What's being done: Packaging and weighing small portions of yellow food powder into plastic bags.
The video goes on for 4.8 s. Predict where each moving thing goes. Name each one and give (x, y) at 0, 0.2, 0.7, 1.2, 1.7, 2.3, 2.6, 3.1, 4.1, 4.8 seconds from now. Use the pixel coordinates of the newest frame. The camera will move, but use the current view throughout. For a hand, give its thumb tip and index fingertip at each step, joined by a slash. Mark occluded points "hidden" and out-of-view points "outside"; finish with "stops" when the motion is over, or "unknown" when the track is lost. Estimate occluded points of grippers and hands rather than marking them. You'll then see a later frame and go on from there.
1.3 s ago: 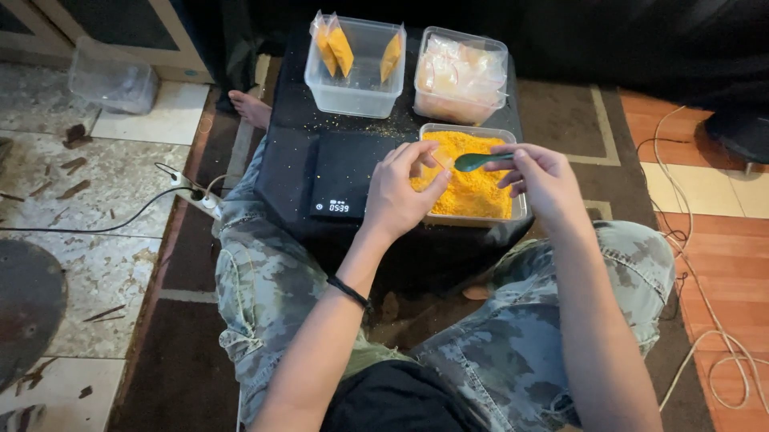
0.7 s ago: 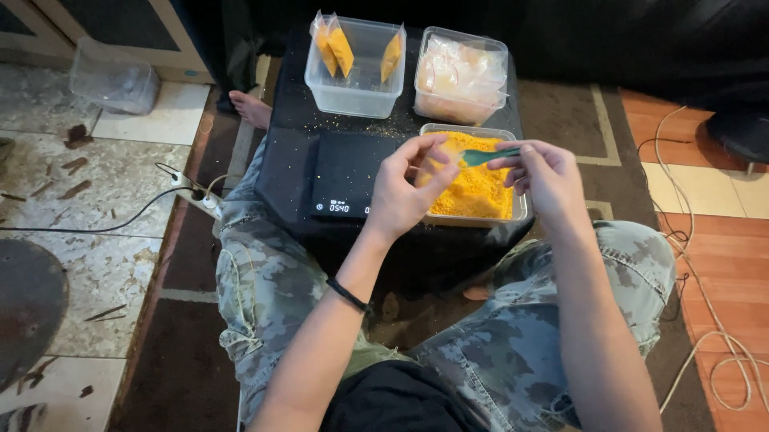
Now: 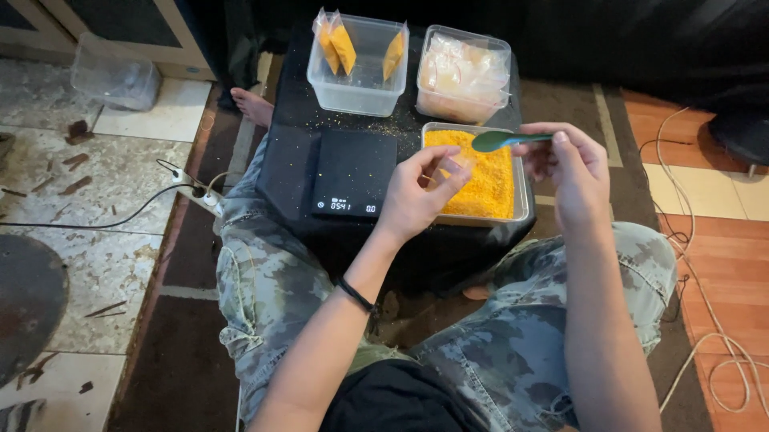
green plastic spoon: (509, 139) (500, 159) (500, 165) (503, 144) (480, 169) (510, 142) (511, 138) (473, 170) (500, 155) (510, 145)
left hand: (470, 175)/(459, 150) (468, 171)/(459, 150) (470, 173)/(462, 152) (471, 176)/(463, 154) (465, 168)/(460, 149) (469, 173)/(463, 153) (468, 171)/(463, 153) (456, 160)/(458, 145) (469, 169)/(464, 147) (469, 174)/(463, 150)
right hand: (555, 137)/(523, 128) (538, 151)/(511, 148) (531, 153)/(503, 152) (551, 139)/(518, 133) (507, 163)/(479, 159) (552, 139)/(519, 129) (558, 137)/(526, 127) (499, 160)/(471, 158) (540, 146)/(511, 142) (548, 140)/(518, 132)

